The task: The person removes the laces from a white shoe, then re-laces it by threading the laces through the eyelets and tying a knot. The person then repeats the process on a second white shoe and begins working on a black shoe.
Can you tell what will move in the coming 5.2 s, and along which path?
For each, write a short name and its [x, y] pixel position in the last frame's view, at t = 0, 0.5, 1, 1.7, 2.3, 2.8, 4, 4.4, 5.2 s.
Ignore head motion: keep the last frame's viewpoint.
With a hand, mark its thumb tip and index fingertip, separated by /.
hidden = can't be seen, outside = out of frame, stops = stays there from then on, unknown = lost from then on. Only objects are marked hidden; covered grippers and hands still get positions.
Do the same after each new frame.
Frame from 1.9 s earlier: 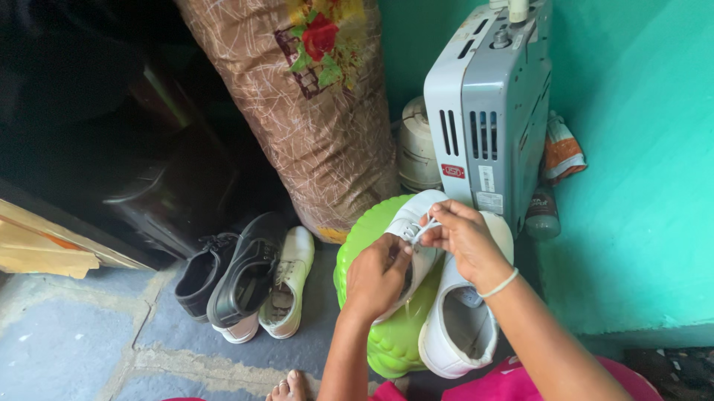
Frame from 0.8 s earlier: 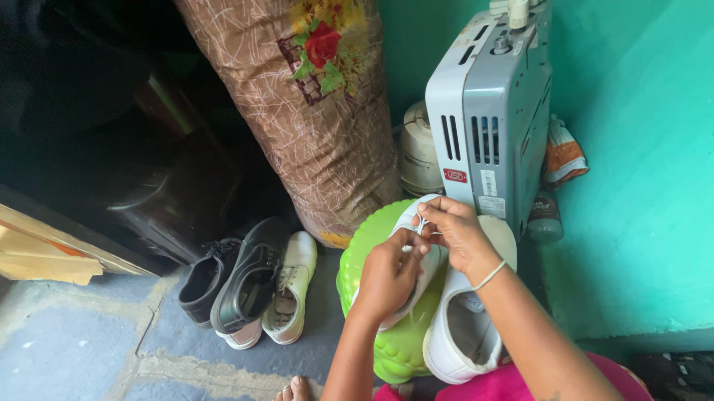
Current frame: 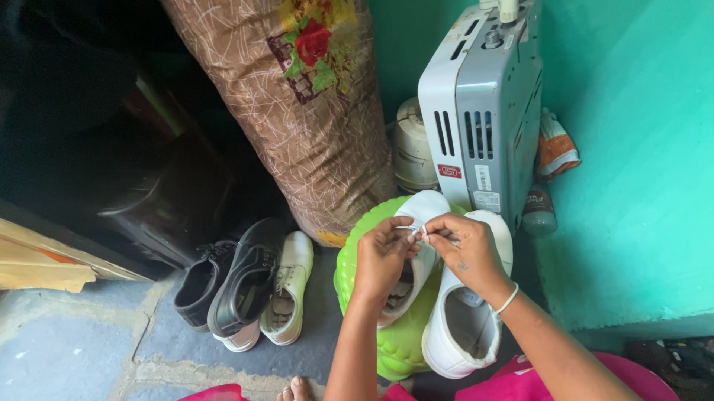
left hand: [411, 235]/[412, 224] [416, 240]/[420, 233] [415, 238]/[417, 235] [411, 241]/[413, 242] [402, 235]/[403, 230] [397, 239]/[392, 229] [383, 239]/[383, 222] [392, 239]/[393, 234] [395, 250]/[388, 251]
right hand: [427, 236]/[425, 231] [425, 239]/[424, 233] [427, 245]/[418, 238] [417, 243]/[406, 237] [418, 250]/[412, 236] [438, 225]/[436, 215] [411, 265]/[413, 236] [423, 243]/[423, 237] [438, 240]/[434, 235]

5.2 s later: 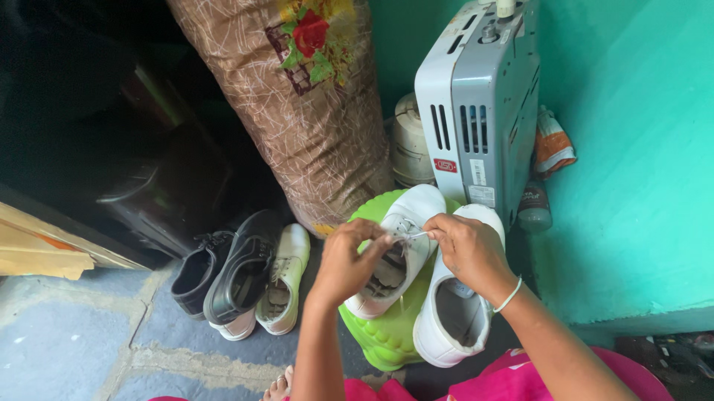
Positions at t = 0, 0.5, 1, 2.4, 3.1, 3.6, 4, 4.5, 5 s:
white lace-up sneaker: [397, 247] [407, 247] [408, 247] [406, 253] [408, 258] [402, 256] [402, 257] [405, 259] [399, 246]
left hand: [390, 242]/[384, 243] [411, 247]/[409, 237] [411, 244]/[406, 239] [399, 242]/[393, 236] [400, 235]/[398, 228] [394, 240]/[385, 241] [391, 256]/[383, 254] [400, 256]/[391, 247] [424, 276]/[397, 284]
right hand: [433, 233]/[429, 228] [420, 241]/[422, 233] [419, 245]/[401, 223] [413, 247]/[396, 218] [408, 232]/[397, 224] [413, 230]/[410, 231] [417, 232]/[414, 233] [480, 222]/[476, 211] [475, 281]/[472, 260]

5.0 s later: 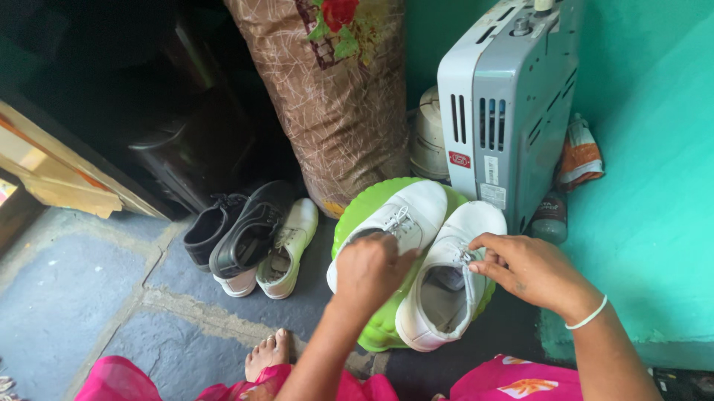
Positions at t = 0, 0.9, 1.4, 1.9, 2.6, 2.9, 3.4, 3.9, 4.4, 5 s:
white lace-up sneaker: [451, 270] [430, 262] [432, 265] [435, 263] stops
left hand: [419, 256]/[391, 260] [399, 249]/[391, 213] [443, 258]/[427, 244] [435, 254]/[430, 245] [428, 247]/[428, 239] [428, 251]/[436, 239] [435, 251]/[434, 243] [433, 248]/[433, 241] [433, 250]/[434, 238] [440, 249]/[436, 237]
right hand: [470, 270]/[472, 250] [451, 255]/[452, 254] [446, 249]/[441, 239] [447, 257]/[446, 244] [445, 249]/[443, 241] [442, 248]/[449, 247] [450, 239]/[449, 250] [449, 248]/[436, 236] [459, 230]/[452, 232] [445, 245]/[440, 236]

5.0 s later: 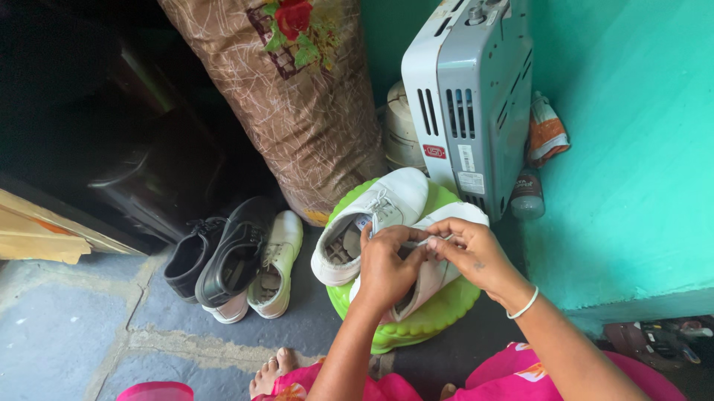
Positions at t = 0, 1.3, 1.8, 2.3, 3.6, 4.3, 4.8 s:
left hand: [427, 249]/[422, 237] [422, 239]/[408, 251] [440, 269]/[425, 266] [433, 259]/[426, 231] [423, 250]/[422, 244] [419, 247]/[417, 243] [415, 245]/[414, 239]
right hand: [432, 243]/[426, 235] [441, 229]/[434, 224] [440, 220]/[431, 214] [447, 239]/[444, 233] [438, 251]/[428, 239] [435, 250]/[431, 244] [427, 248]/[433, 242]

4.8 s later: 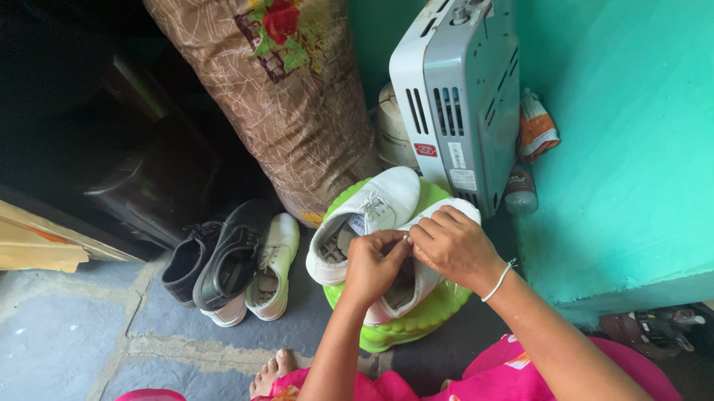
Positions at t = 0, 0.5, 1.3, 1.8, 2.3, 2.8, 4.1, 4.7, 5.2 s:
left hand: [406, 242]/[405, 236] [401, 238]/[401, 241] [406, 237]/[404, 239] [404, 240]/[401, 243] [409, 247]/[402, 245] [412, 247]/[405, 247] [407, 246]/[411, 242] [412, 251]/[411, 252] [411, 242]/[405, 232]
right hand: [417, 244]/[422, 238] [437, 220]/[442, 219] [420, 236]/[420, 236] [417, 247]/[414, 244] [426, 256]/[405, 232] [423, 261]/[404, 237] [433, 244]/[416, 230] [414, 241]/[403, 239] [422, 240]/[416, 242]

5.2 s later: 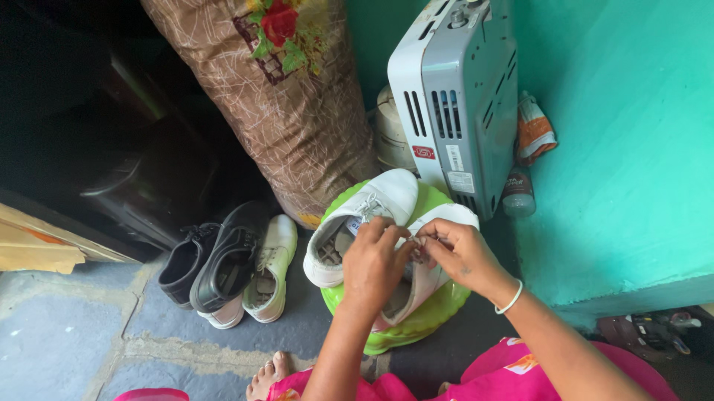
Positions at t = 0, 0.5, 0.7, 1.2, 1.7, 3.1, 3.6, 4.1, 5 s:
left hand: [411, 245]/[405, 235] [409, 253]/[405, 249] [410, 258]/[407, 254] [402, 250]/[396, 240] [339, 220]/[337, 211] [360, 214]/[382, 199] [384, 237]/[378, 214] [371, 233]/[369, 225] [398, 277]/[390, 228]
right hand: [423, 243]/[416, 245] [424, 235]/[424, 230] [424, 232]/[425, 228] [437, 225]/[431, 214] [403, 282]/[396, 243] [387, 233]/[386, 218] [396, 232]/[399, 223] [399, 229]/[400, 226] [543, 197]/[542, 192]

